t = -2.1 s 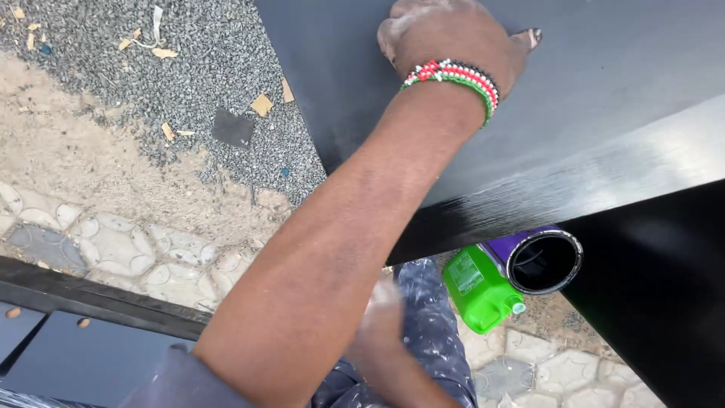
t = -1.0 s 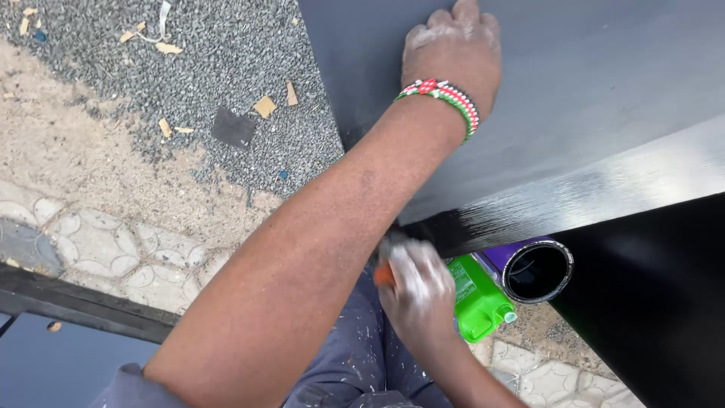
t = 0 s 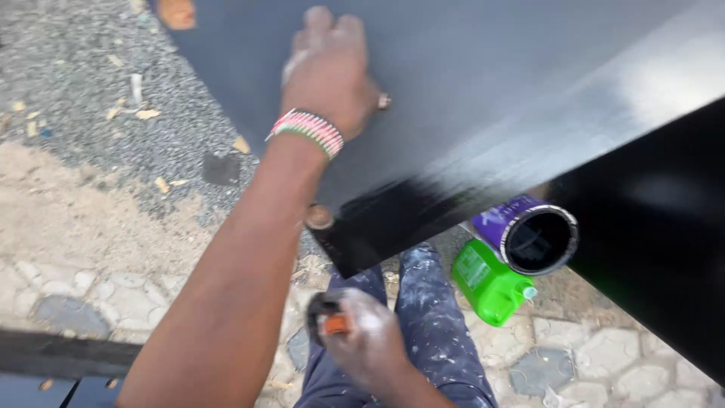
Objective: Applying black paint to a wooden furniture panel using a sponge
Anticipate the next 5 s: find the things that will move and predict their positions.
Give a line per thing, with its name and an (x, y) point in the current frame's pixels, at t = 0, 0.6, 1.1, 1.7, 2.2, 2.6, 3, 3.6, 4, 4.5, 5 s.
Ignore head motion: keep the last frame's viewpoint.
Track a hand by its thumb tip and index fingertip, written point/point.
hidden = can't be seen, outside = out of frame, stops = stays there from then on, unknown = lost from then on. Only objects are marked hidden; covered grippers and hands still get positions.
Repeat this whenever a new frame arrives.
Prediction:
orange sponge pad soaked in black paint: (328, 318) (527, 237) (516, 230) (511, 252) (528, 250) (660, 176) (639, 72) outside (550, 118) (363, 233) (472, 149)
left hand: (386, 101)/(358, 58) (496, 285)/(497, 274) (512, 274)/(500, 260) (508, 263)/(495, 238) (524, 257)/(514, 234) (558, 184)/(550, 202) outside/(495, 42) outside/(504, 19) outside/(504, 21) outside/(491, 18) outside/(493, 15)
right hand: (334, 316)/(343, 307) (523, 241)/(526, 234) (515, 232)/(516, 228) (510, 247)/(507, 241) (531, 237)/(523, 237) (678, 151)/(670, 160) (602, 87)/(609, 100) outside (560, 132)/(551, 127) (385, 219)/(390, 219) (539, 126)/(524, 129)

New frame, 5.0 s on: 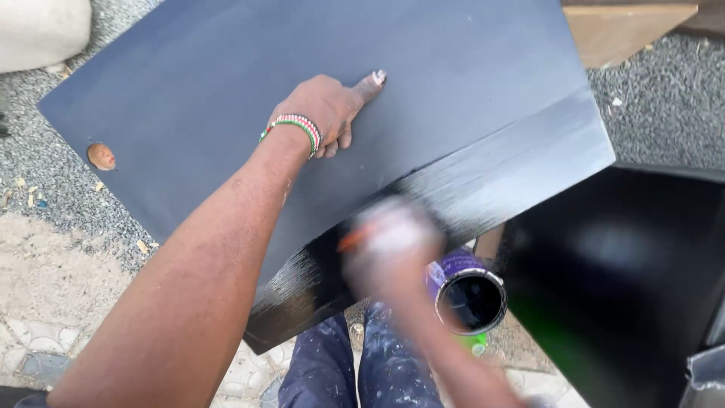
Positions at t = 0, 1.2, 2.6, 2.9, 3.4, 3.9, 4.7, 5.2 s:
orange sponge pad soaked in black paint: (351, 238) (385, 186) (466, 298) (459, 280) (455, 279) (459, 303) (463, 283) (464, 296)
left hand: (386, 71)/(345, 142) (371, 58)/(337, 137) (414, 338)/(437, 324) (407, 347)/(408, 328) (421, 336)/(420, 317) (434, 318)/(427, 294) stops
right hand: (406, 217)/(394, 220) (411, 171)/(402, 186) (465, 299)/(467, 304) (456, 282)/(461, 279) (456, 280)/(458, 280) (456, 296)/(453, 288) (459, 285)/(464, 279) (467, 289)/(466, 286)

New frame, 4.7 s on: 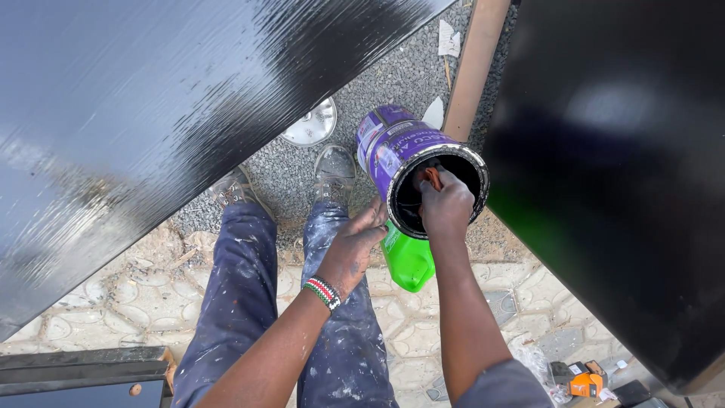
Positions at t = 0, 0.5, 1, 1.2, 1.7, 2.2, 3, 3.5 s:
orange sponge pad soaked in black paint: (429, 178) (430, 196) (422, 205) (419, 217) (418, 220) (425, 168) (421, 210) (425, 211)
right hand: (423, 181)/(430, 173) (434, 185)/(433, 182) (419, 209)/(418, 200) (418, 221)/(413, 214) (424, 219)/(420, 208) (423, 173)/(430, 162) (423, 212)/(417, 198) (425, 204)/(419, 201)

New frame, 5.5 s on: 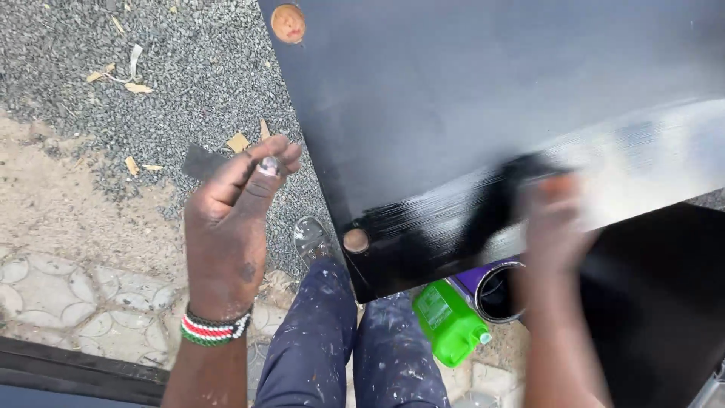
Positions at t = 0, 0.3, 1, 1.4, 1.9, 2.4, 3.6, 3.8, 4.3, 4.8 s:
orange sponge pad soaked in black paint: (544, 181) (422, 194) (389, 212) (671, 99) (492, 153) (482, 135) (453, 314) (521, 347) (484, 290) (476, 275)
left hand: (283, 170)/(289, 144) (447, 163)/(440, 128) (552, 55)/(506, 76) (543, 64)/(520, 29) (532, 63)/(520, 33) (520, 70)/(505, 65) (543, 164)/(522, 137) (515, 319)/(505, 307) (481, 297)/(468, 279) (484, 295)/(470, 275)
right hand: (547, 190)/(544, 198) (396, 218)/(399, 214) (422, 198)/(423, 202) (681, 106)/(668, 108) (492, 161)/(496, 167) (483, 146)/(483, 136) (446, 296)/(445, 279) (526, 331)/(518, 329) (485, 291)/(488, 291) (476, 278)/(476, 276)

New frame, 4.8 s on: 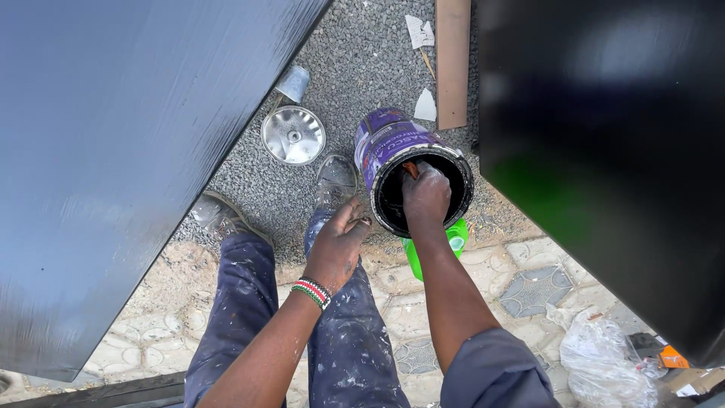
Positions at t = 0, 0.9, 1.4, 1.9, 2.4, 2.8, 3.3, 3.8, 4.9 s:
orange sponge pad soaked in black paint: (410, 171) (407, 207) (412, 227) (350, 258) (311, 255) (300, 242) (305, 243) (309, 241) (313, 233)
left hand: (369, 223)/(358, 196) (372, 220)/(368, 197) (366, 229)/(365, 208) (355, 275)/(372, 266) (313, 258)/(326, 254) (316, 252)/(312, 255) (314, 235)/(315, 245) (326, 244)/(337, 252) (312, 232)/(320, 230)
right hand: (409, 176)/(413, 172) (407, 210)/(404, 204) (416, 230)/(416, 229) (359, 275)/(367, 263) (310, 281)/(318, 281) (302, 268)/(297, 284) (310, 275)/(303, 286) (319, 265)/(321, 283) (310, 263)/(304, 275)

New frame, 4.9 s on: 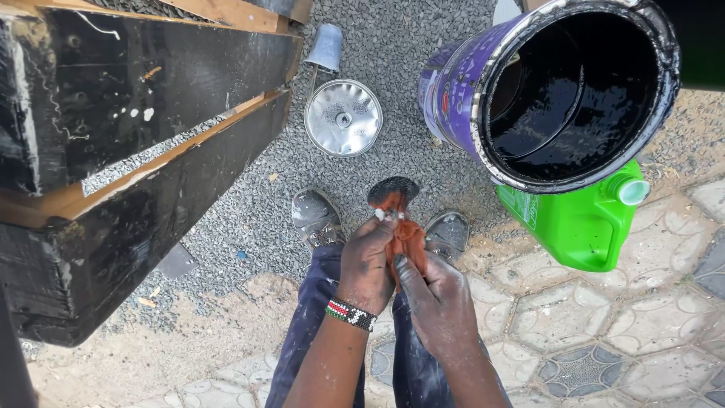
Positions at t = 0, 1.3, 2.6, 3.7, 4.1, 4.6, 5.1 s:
orange sponge pad soaked in black paint: (398, 220) (433, 229) (533, 79) (552, 145) (552, 131) (648, 124) hidden
left hand: (395, 219)/(405, 215) (426, 230)/(439, 220) (448, 172)/(452, 154) (449, 183)/(461, 142) (438, 186)/(458, 144) (466, 189)/(475, 149) unknown
right hand: (404, 261)/(399, 282) (458, 242)/(456, 259) (540, 80)/(542, 64) (568, 122)/(543, 122) (552, 104)/(556, 118) (627, 91)/(599, 105) unknown

